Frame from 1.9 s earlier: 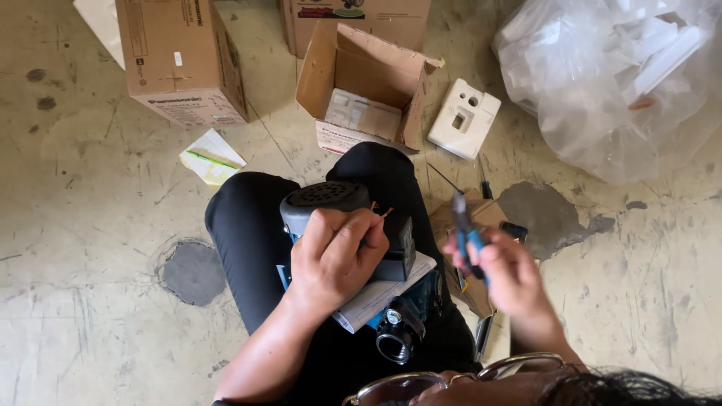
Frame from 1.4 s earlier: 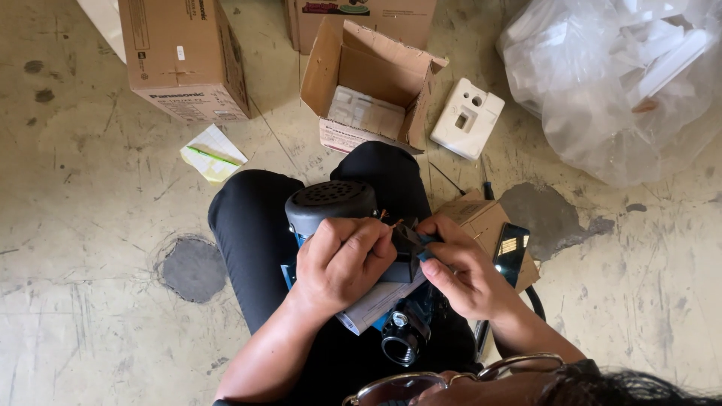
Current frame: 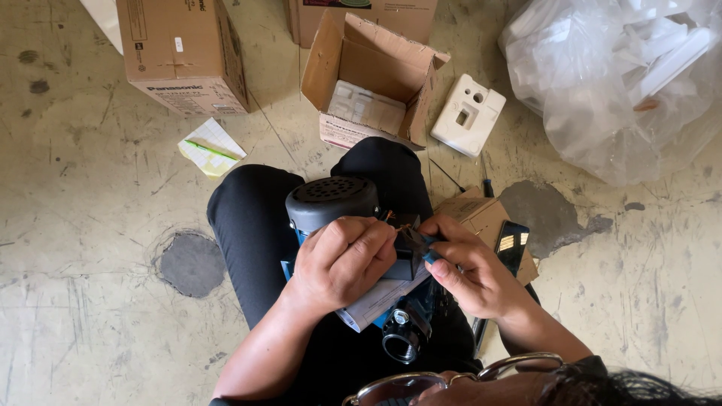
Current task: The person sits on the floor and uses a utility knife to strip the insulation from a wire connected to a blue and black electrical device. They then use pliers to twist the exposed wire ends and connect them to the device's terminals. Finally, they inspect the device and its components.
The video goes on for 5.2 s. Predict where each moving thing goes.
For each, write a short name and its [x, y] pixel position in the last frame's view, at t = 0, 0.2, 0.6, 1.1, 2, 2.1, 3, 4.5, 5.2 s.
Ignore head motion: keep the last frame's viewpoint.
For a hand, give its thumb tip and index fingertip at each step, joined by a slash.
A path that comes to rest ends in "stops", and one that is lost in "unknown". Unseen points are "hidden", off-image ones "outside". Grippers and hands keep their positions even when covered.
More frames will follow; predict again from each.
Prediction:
blue and black water pump: [370, 265] [370, 265] [370, 265] [369, 265] [368, 263] [369, 263] [395, 252] [377, 268] [378, 262]
blue-handled cutting pliers: [424, 247] [424, 247] [425, 247] [424, 247] [427, 249] [427, 248] [500, 219] hidden hidden
left hand: [387, 235]/[387, 238] [387, 236]/[387, 238] [387, 235]/[387, 239] [387, 236]/[387, 240] [388, 232]/[387, 236] [388, 232]/[388, 236] [373, 236]/[377, 226] [397, 229]/[401, 235] [378, 218]/[381, 218]
right hand: [437, 263]/[438, 280] [436, 263]/[438, 282] [436, 262]/[439, 282] [437, 259]/[441, 282] [430, 264]/[438, 275] [429, 263]/[435, 276] [495, 224]/[498, 239] [412, 225]/[414, 229] [450, 206]/[446, 211]

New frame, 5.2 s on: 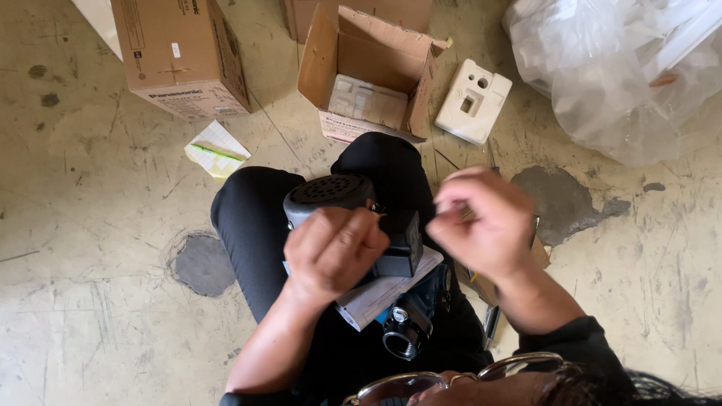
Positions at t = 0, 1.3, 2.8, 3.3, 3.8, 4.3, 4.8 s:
blue and black water pump: [370, 262] [354, 282] [352, 275] [354, 280] [356, 282] [356, 275] [357, 265]
left hand: [368, 217]/[371, 217] [345, 222]/[337, 208] [322, 227]/[303, 196] [301, 236]/[289, 220] [307, 223]/[304, 216] [336, 240]/[313, 233] [352, 300]/[343, 285]
right hand: [443, 201]/[439, 207] [336, 218]/[348, 220] [349, 189]/[339, 192] [329, 238]/[336, 231] [332, 236]/[333, 235] [366, 205]/[343, 220] [372, 189]/[360, 185]

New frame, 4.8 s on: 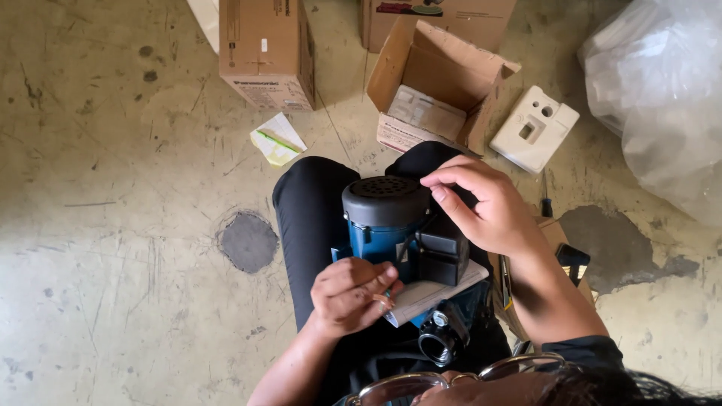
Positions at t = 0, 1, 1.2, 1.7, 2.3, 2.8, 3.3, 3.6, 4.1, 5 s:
blue and black water pump: [408, 257] [404, 257] [405, 272] [382, 300] [364, 247] [375, 219] [385, 210] [383, 160] [341, 161] [337, 208]
round black perforated port cap: hidden hidden hidden hidden hidden hidden [477, 171] [457, 90] [437, 112] [399, 151]
left hand: [398, 290]/[392, 273] [388, 273]/[383, 169] [392, 274]/[382, 181] [328, 344]/[297, 234] [309, 283]/[305, 193] [343, 241]/[347, 177] [316, 206]/[332, 149] [299, 144]/[317, 108] [263, 127]/[293, 98] [254, 193]/[272, 148]
right hand: [435, 188]/[423, 184] [443, 250]/[438, 221] [439, 327]/[455, 266] [406, 331]/[438, 273] [406, 268]/[407, 212] [410, 252]/[404, 166] [517, 179]/[477, 143] [472, 84]/[446, 70] [396, 71]/[380, 24] [405, 170]/[370, 131]

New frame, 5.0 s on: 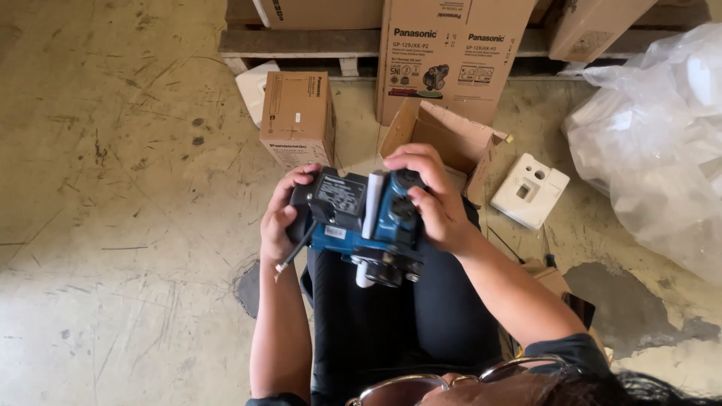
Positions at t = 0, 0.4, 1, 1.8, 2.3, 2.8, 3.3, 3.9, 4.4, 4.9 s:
blue and black water pump: [359, 223] [378, 231] [370, 244] [369, 244] [367, 242] [367, 242] [405, 237] [425, 236] [433, 229] [447, 221]
round black perforated port cap: [407, 180] [437, 191] [422, 219] [419, 229] [425, 240] [429, 234] [471, 235] [485, 237] [544, 229] [529, 242]
left hand: [294, 214]/[309, 181] [313, 230]/[306, 189] [388, 314]/[389, 235] [403, 296]/[392, 226] [403, 289]/[414, 225] [408, 276]/[422, 224] [462, 278]/[468, 187] [479, 282]/[496, 194] [481, 279]/[488, 195] [485, 273]/[484, 198]
right hand: [411, 188]/[386, 162] [446, 194]/[427, 161] [447, 212]/[428, 200] [439, 241]/[428, 216] [438, 255]/[431, 225] [437, 248]/[421, 220] [472, 245]/[468, 220] [485, 250]/[497, 231] [538, 235]/[541, 221] [535, 239]/[525, 234]

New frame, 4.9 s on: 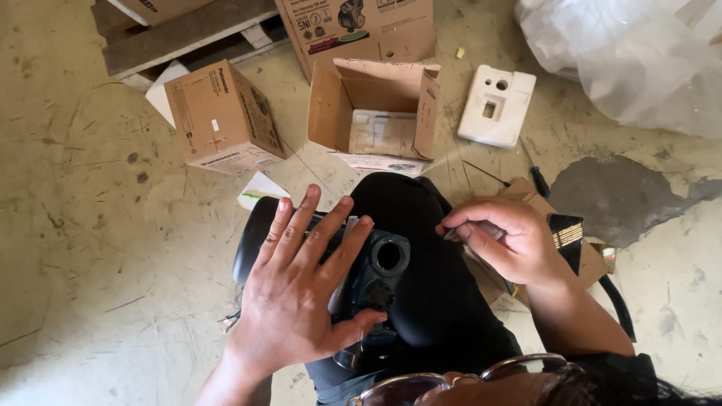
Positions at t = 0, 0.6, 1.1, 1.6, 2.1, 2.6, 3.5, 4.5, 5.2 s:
left hand: [389, 314]/[368, 221] [390, 309]/[373, 216] [402, 305]/[382, 219] [399, 303]/[380, 220] [400, 301]/[377, 218] [398, 289]/[375, 204] [398, 284]/[373, 195] [409, 311]/[384, 226] [398, 296]/[401, 254]
right hand: [459, 227]/[447, 225] [419, 261]/[412, 259] [396, 262]/[415, 266] [412, 257]/[408, 257] [481, 218]/[506, 249] [393, 244]/[393, 222] [397, 231]/[414, 236] [461, 245]/[456, 247] [410, 261]/[420, 263]

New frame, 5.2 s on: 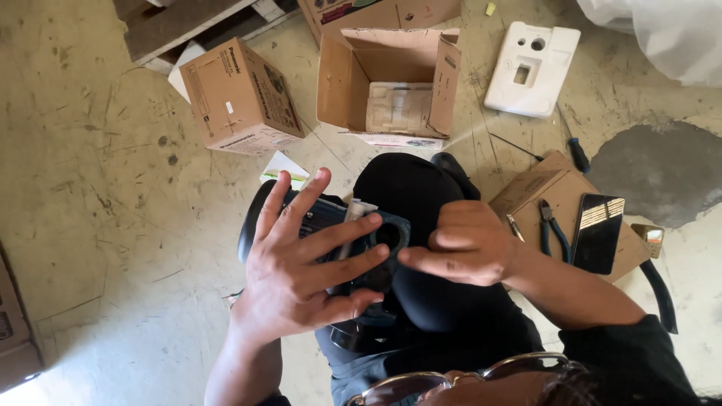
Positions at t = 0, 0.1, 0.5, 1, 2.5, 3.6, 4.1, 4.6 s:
blue and black water pump: [333, 250] [334, 249] [334, 250] [335, 246] [324, 241] [307, 303] [302, 296] [304, 296]
left hand: [378, 298]/[386, 252] [377, 294]/[379, 245] [379, 291]/[365, 230] [384, 282]/[386, 236] [396, 294]/[391, 221] [162, 262]/[171, 229] [247, 282]/[267, 196] [243, 280]/[271, 200]
right hand: [403, 255]/[412, 259] [398, 270]/[396, 264] [415, 264]/[394, 247] [442, 218]/[434, 209] [420, 189]/[403, 187] unknown

